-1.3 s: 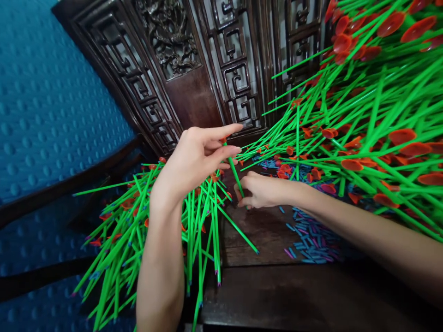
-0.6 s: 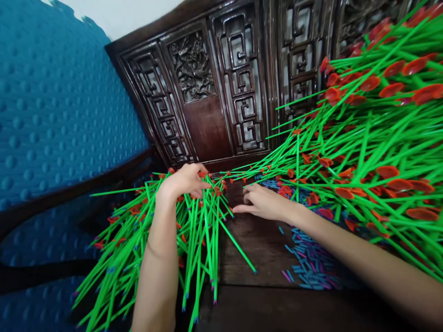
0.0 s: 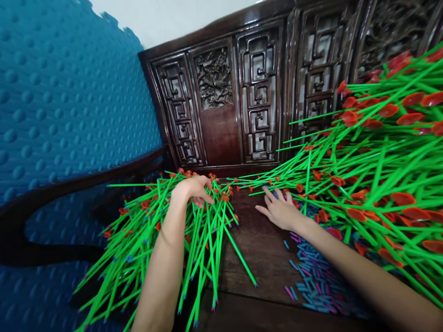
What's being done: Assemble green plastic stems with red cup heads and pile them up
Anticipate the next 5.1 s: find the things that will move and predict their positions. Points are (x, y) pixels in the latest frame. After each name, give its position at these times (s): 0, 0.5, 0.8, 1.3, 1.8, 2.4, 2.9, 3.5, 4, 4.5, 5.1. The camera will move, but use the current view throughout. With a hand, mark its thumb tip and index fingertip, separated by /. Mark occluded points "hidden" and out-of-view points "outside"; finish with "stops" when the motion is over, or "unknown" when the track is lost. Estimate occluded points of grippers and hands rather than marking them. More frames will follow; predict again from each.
green stem with red cup head: hidden hidden hidden hidden (313, 148) (237, 161) (230, 164) (224, 162) (224, 162) (222, 164) (230, 170)
small blue plastic peg: hidden hidden hidden hidden hidden hidden hidden (273, 156) hidden hidden (278, 180)
left hand: (214, 204)/(212, 192) (227, 197)/(225, 187) (235, 178)/(233, 173) (241, 179)/(239, 177) (242, 174)/(244, 165) (244, 164)/(244, 166) (242, 164)/(239, 170) (239, 160)/(243, 162) (239, 161)/(243, 163) (239, 163)/(244, 167) (245, 171)/(245, 174)
right hand: (258, 206)/(263, 199) (262, 191)/(265, 179) (275, 167)/(281, 145) (272, 201)/(264, 200) (276, 168)/(264, 160) (272, 216)/(267, 215) (275, 246)/(264, 240) (276, 150)/(278, 151) (269, 156)/(272, 157) (267, 160)/(268, 161) (282, 175)/(267, 173)

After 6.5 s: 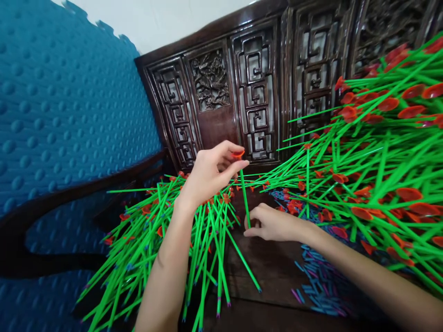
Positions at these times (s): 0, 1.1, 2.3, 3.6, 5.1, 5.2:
green stem with red cup head: (244, 192) (247, 198) (250, 186) (238, 183) (246, 195) (238, 188)
small blue plastic peg: hidden hidden hidden (245, 247) (246, 264) (232, 250)
left hand: (247, 163)/(246, 152) (255, 177)/(247, 178) (250, 177)/(252, 161) (243, 164)/(236, 139) (251, 173)/(257, 156) (242, 169)/(247, 154)
right hand: (246, 233)/(252, 231) (240, 232)/(248, 230) (229, 217)/(251, 226) (221, 212)/(237, 224) (219, 225)/(232, 224) (221, 227)/(238, 231)

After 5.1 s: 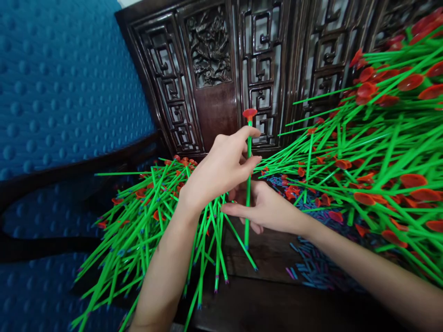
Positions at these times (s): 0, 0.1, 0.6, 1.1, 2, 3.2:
green stem with red cup head: (248, 180) (239, 173) hidden hidden hidden hidden
small blue plastic peg: (246, 248) (232, 235) hidden hidden hidden hidden
left hand: (255, 156)/(262, 138) (245, 153)/(250, 135) (198, 180)/(195, 174) (234, 182)/(234, 171) (220, 203)/(226, 184) unknown
right hand: (219, 210)/(232, 210) (221, 213)/(237, 216) (262, 186)/(271, 180) (259, 189)/(265, 176) (255, 172)/(254, 165) (269, 160)/(269, 155)

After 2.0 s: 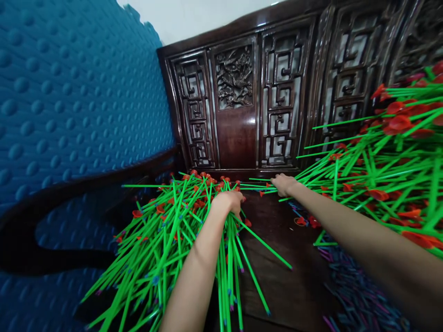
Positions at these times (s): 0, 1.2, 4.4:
right hand: (273, 192)/(272, 185) (288, 181)/(287, 175) (398, 246)/(354, 233)

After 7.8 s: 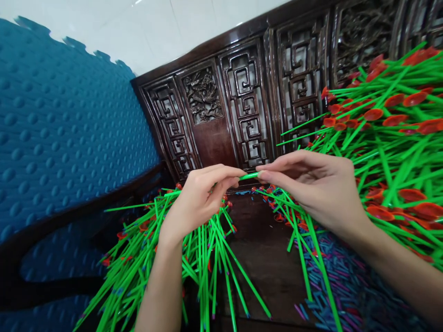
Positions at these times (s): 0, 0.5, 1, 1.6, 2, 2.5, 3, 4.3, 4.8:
green plastic stem: (213, 183) (220, 144) (244, 202) (251, 208) (251, 211) (228, 187) hidden hidden hidden
small blue plastic peg: (256, 184) (245, 206) hidden hidden hidden (246, 217) hidden hidden hidden
green stem with red cup head: hidden hidden hidden hidden hidden hidden hidden (254, 165) (212, 170)
left hand: (236, 178)/(248, 179) (228, 163)/(234, 159) (246, 180)/(245, 156) (254, 188)/(260, 176) (250, 189)/(255, 179) (219, 163)/(215, 148) (214, 161)/(211, 151) (243, 183)/(251, 169) (226, 168)/(223, 172)
right hand: (257, 173)/(267, 173) (238, 217)/(242, 197) (252, 247)/(251, 240) (250, 236)/(255, 237) (250, 235)/(252, 235) (242, 217)/(246, 208) (266, 162)/(268, 163) (252, 155)/(259, 161) (263, 233)/(264, 241)

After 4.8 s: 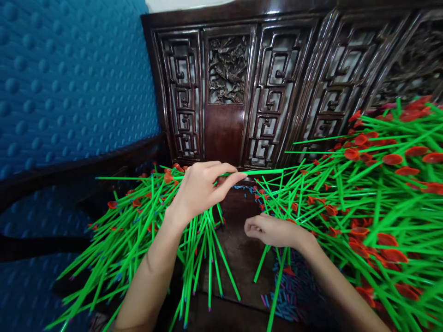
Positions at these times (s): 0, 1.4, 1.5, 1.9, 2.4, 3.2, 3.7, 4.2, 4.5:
green stem with red cup head: (227, 173) (226, 176) (226, 177) (224, 177) (226, 180) (223, 180) (221, 181) (230, 203) (238, 217)
small purple plastic peg: hidden hidden hidden (278, 181) (283, 179) (282, 186) (277, 187) (282, 234) hidden
left hand: (243, 177)/(237, 177) (243, 179)/(239, 179) (244, 180)/(239, 180) (243, 179)/(238, 179) (244, 182)/(240, 181) (241, 184)/(238, 183) (240, 186)/(236, 185) (241, 207)/(239, 210) (249, 223)/(249, 227)
right hand: (251, 234)/(250, 241) (270, 231)/(273, 232) (268, 218)/(273, 227) (282, 193)/(271, 186) (286, 187)/(273, 173) (276, 196)/(271, 181) (278, 193)/(274, 184) (275, 241)/(265, 219) (281, 304)/(254, 273)

